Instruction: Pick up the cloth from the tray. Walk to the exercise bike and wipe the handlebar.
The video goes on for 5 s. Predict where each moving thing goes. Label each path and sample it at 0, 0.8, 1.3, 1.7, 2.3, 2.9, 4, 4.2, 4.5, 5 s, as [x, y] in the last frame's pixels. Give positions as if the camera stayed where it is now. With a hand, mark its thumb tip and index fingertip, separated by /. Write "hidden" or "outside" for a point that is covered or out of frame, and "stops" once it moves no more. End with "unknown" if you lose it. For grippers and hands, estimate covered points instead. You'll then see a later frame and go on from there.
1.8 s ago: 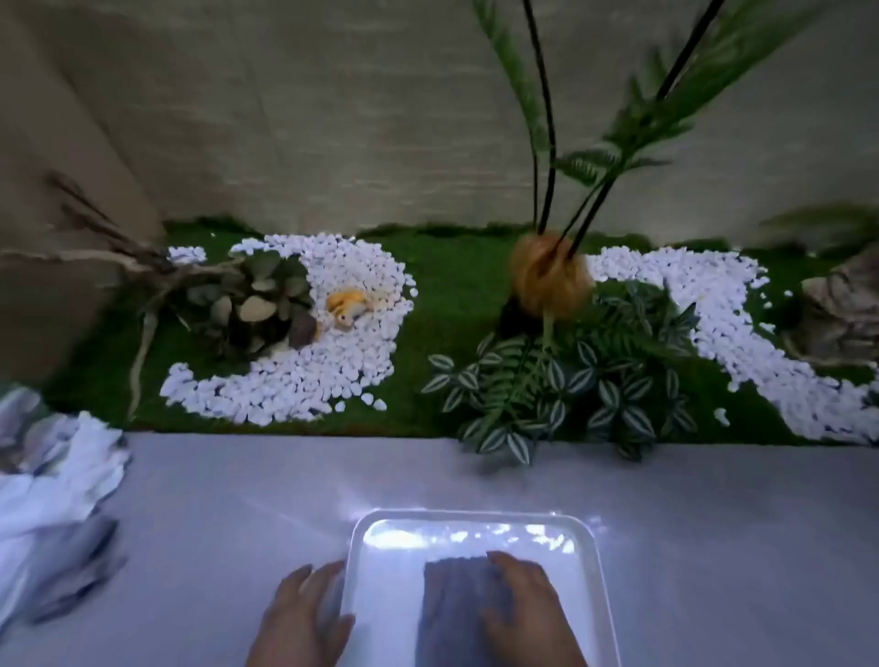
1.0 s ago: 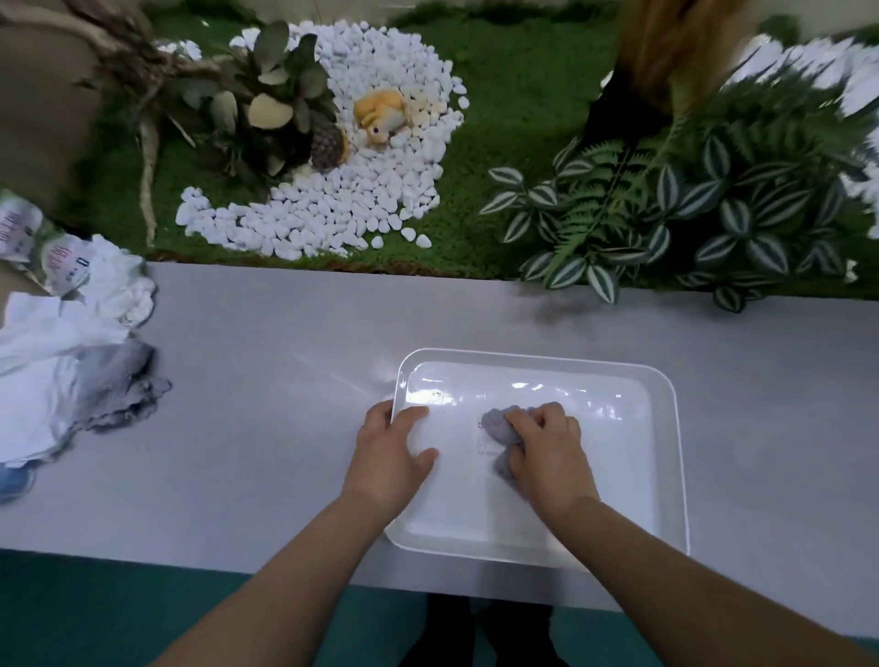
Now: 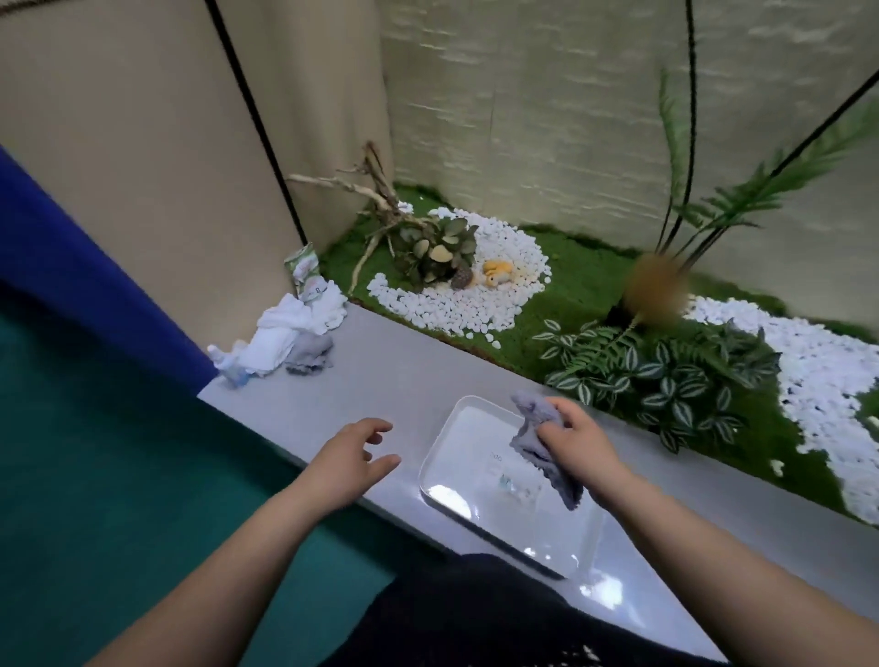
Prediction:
small grey cloth: [544, 446] outside outside hidden hidden hidden hidden hidden hidden hidden
left hand: [399, 454]/[392, 424] outside unknown
right hand: [547, 430]/[531, 415] outside unknown

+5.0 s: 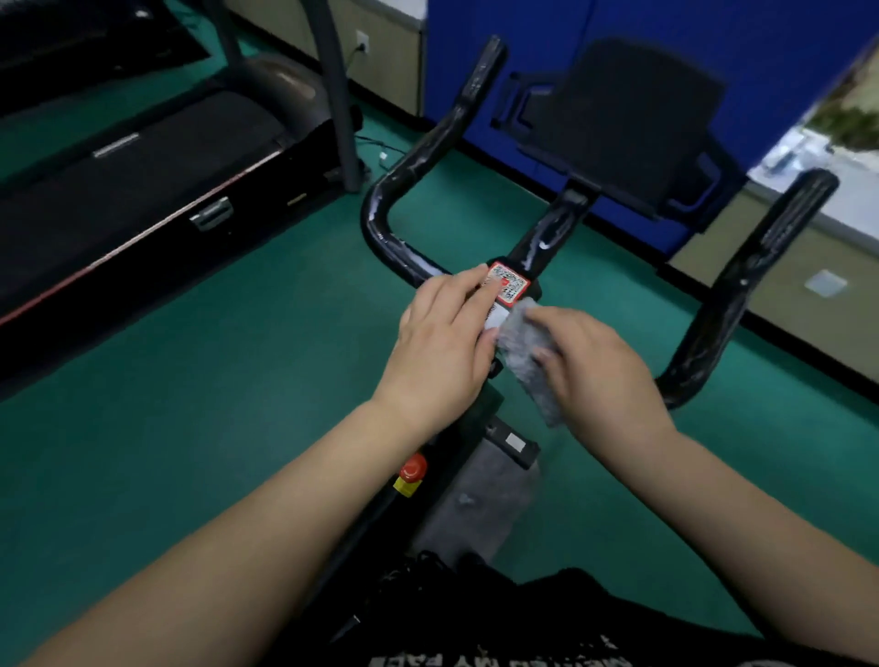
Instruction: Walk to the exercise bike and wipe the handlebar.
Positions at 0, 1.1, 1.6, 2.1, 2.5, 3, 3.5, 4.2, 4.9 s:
small grey cloth: [527, 355] [558, 360] [708, 367] [736, 284] [730, 306] [752, 259] [799, 183] [774, 250] [722, 327]
left hand: [492, 330]/[490, 282] [502, 324]/[499, 276] [503, 326]/[501, 279] [502, 327]/[501, 280] [501, 325]/[500, 281] [505, 317]/[499, 283] [513, 307]/[498, 282] stops
right hand: [537, 354]/[531, 320] [549, 366]/[556, 347] [725, 357]/[716, 356] [728, 297]/[738, 282] [731, 316]/[747, 299] [748, 271]/[764, 251] [788, 203]/[807, 173] [776, 258]/[782, 237] [741, 310]/[713, 309]

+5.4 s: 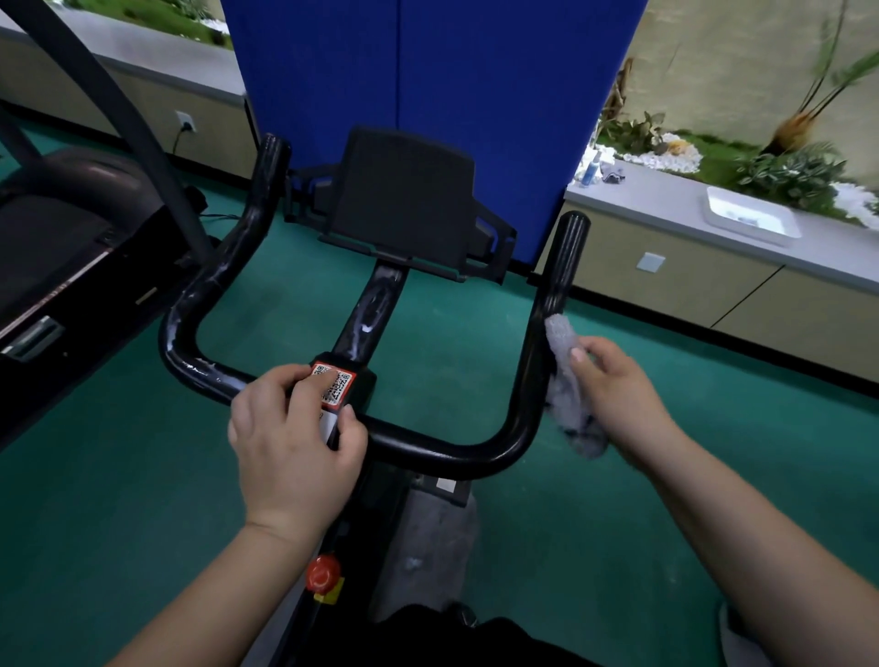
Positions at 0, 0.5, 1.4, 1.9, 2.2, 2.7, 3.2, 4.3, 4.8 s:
small grey cloth: [570, 385] [514, 350] [391, 410] [390, 412] [442, 404] [356, 349] [346, 331] [367, 287] [393, 341]
right hand: [568, 350]/[556, 351] [521, 335]/[505, 330] [389, 400]/[380, 400] [387, 408]/[385, 409] [424, 404]/[416, 400] [361, 354]/[339, 341] [357, 326]/[340, 313] [368, 290]/[380, 284] [391, 314]/[396, 310]

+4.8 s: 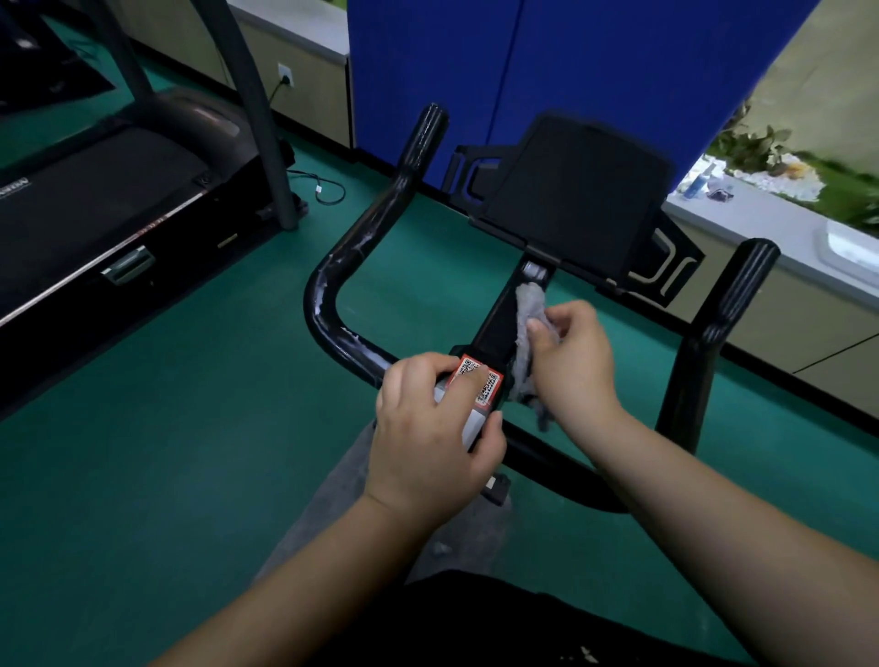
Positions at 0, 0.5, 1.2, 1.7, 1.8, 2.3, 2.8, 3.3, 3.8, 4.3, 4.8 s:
small grey cloth: [530, 344] [535, 318] [477, 317] [470, 335] [479, 315] [396, 315] [410, 351] [404, 372] [382, 373] [399, 387] [298, 285]
left hand: [490, 408]/[475, 373] [488, 407]/[472, 375] [490, 409]/[475, 374] [489, 406]/[478, 373] [478, 385]/[475, 369] [357, 293]/[341, 295] [386, 374]/[419, 339] [394, 374]/[394, 348] [376, 369]/[390, 337] [393, 386]/[414, 344] [274, 288]/[276, 252]
right hand: [535, 316]/[539, 312] [545, 287]/[551, 295] [489, 311]/[464, 298] [479, 335]/[456, 319] [486, 316]/[469, 293] [445, 339]/[447, 293] [454, 391]/[450, 367] stops

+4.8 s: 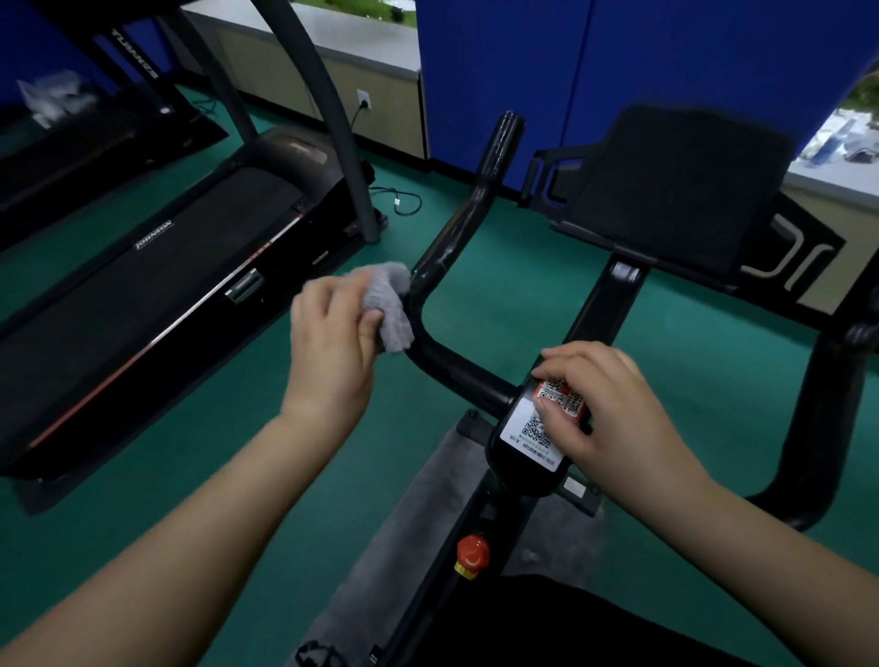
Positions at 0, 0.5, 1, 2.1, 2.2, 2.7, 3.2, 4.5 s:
small grey cloth: [389, 303] [446, 258] [453, 254] [529, 119] [525, 124] [518, 131] [474, 218] [428, 355]
left hand: [368, 306]/[369, 273] [443, 245]/[419, 236] [460, 257]/[422, 242] [531, 99]/[504, 114] [527, 117]/[498, 127] [529, 124]/[494, 128] [492, 199]/[473, 216] [434, 367]/[398, 299]

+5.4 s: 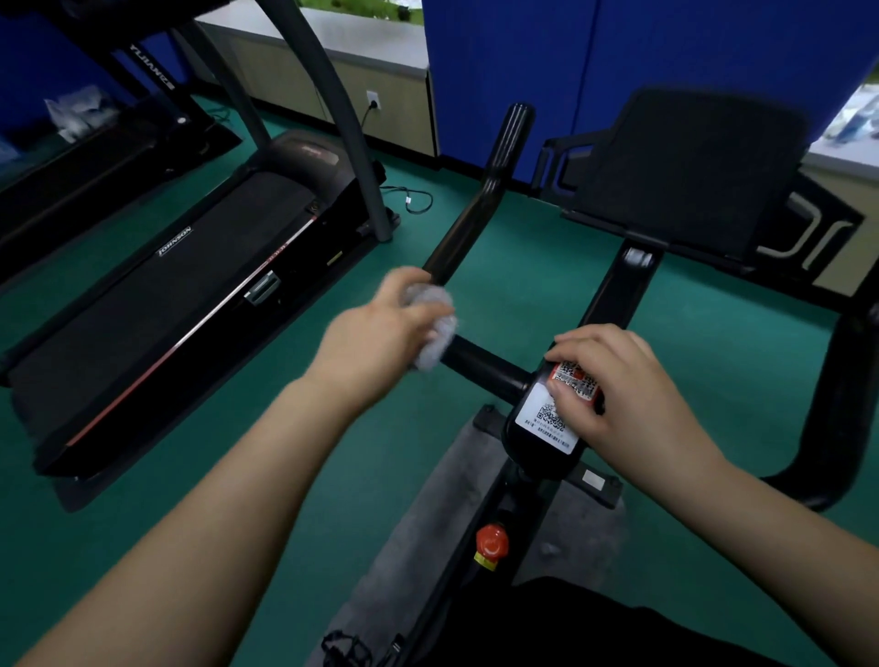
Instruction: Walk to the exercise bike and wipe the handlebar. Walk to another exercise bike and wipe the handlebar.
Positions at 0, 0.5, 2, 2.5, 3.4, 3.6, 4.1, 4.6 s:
small grey cloth: [431, 325] [495, 367] [438, 337] [448, 466] outside outside hidden hidden
left hand: [434, 330]/[453, 303] [507, 389]/[523, 355] [439, 321]/[401, 307] [450, 440]/[424, 406] outside outside unknown
right hand: [552, 384]/[547, 360] [551, 385]/[546, 361] [555, 386]/[548, 362] [590, 426]/[573, 383] outside unknown

